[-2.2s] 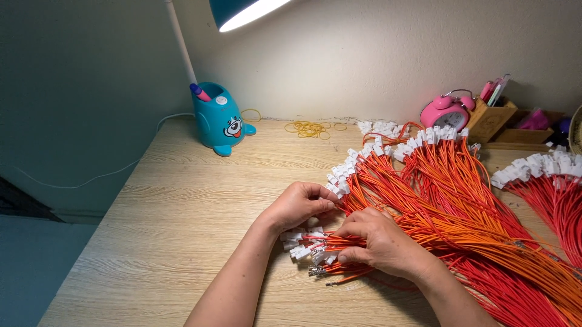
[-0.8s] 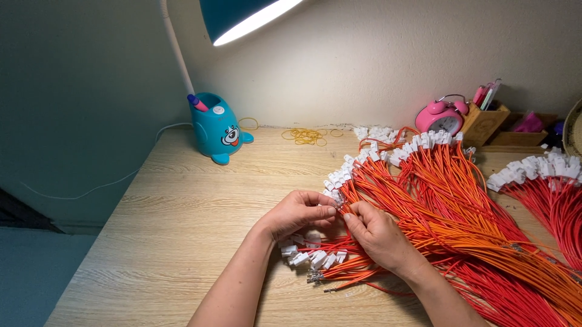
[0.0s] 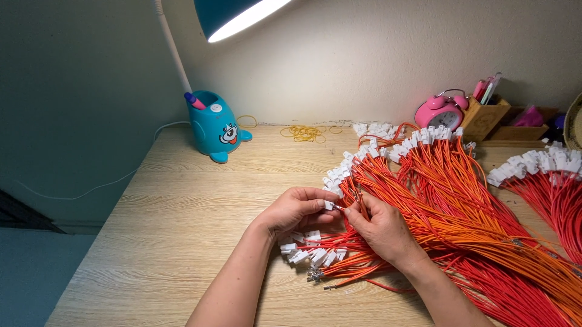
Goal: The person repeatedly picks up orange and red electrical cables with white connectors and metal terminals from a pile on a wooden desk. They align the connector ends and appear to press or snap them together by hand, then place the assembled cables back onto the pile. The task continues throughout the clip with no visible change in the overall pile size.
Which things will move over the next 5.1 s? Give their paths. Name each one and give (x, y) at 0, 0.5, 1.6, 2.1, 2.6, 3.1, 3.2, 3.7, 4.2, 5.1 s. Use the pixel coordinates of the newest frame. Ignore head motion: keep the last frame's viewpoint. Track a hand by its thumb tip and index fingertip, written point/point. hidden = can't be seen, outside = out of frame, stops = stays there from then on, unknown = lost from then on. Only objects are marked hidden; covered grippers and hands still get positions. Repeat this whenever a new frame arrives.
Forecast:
red cable with white connector: (331, 206) (330, 207) (331, 203) (334, 199) (337, 185) (339, 188) (339, 188) (339, 191) (336, 192) (324, 209)
small bunch of orange cables with metal terminals: (362, 207) (363, 207) (367, 203) (365, 200) (362, 189) (362, 189) (363, 190) (368, 190) (363, 192) (353, 205)
left hand: (325, 207)/(335, 200) (328, 207)/(334, 198) (324, 204)/(327, 189) (328, 199)/(330, 182) (332, 184)/(330, 170) (334, 186)/(331, 172) (333, 187)/(331, 173) (336, 190)/(336, 175) (329, 193)/(335, 180) (310, 225)/(306, 218)
right hand: (347, 210)/(350, 216) (349, 210)/(350, 216) (348, 209)/(347, 212) (349, 209)/(348, 210) (351, 194)/(353, 201) (350, 193)/(351, 197) (350, 195)/(351, 197) (351, 195)/(351, 193) (349, 195)/(348, 193) (342, 207)/(338, 207)

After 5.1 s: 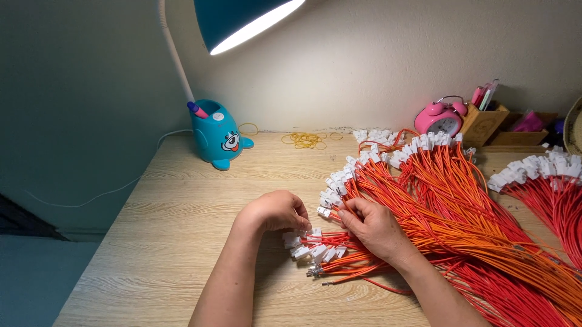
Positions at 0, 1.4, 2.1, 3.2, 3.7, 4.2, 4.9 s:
red cable with white connector: (306, 233) (328, 193) (338, 193) (339, 196) (334, 196) (330, 203) (327, 202)
small bunch of orange cables with metal terminals: (353, 211) (356, 200) (358, 198) (365, 203) (366, 198) (350, 213) (349, 206)
left hand: (310, 231)/(307, 224) (324, 192)/(324, 184) (336, 190)/(335, 183) (340, 196)/(338, 189) (334, 196)/(334, 188) (335, 195)/(331, 182) (314, 234)/(318, 231)
right hand: (342, 213)/(339, 212) (347, 205)/(344, 212) (348, 203)/(348, 210) (349, 203)/(352, 205) (349, 202)/(352, 198) (336, 212)/(331, 214) (346, 204)/(341, 210)

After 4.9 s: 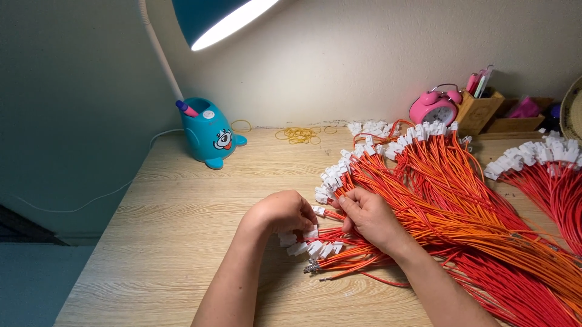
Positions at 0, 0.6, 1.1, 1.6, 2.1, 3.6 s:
red cable with white connector: (311, 233) (320, 217) (327, 213) (335, 209) (343, 205) (335, 199)
small bunch of orange cables with metal terminals: (344, 200) (345, 201) (294, 231) (321, 221) (352, 209) (355, 200)
left hand: (310, 230)/(314, 227) (315, 231)/(318, 222) (280, 233)/(281, 233) (317, 251)/(315, 255) (339, 203)/(337, 211) (326, 197)/(332, 194)
right hand: (341, 198)/(336, 205) (338, 201)/(334, 207) (291, 231)/(294, 238) (340, 243)/(335, 227) (349, 209)/(353, 221) (353, 205)/(360, 212)

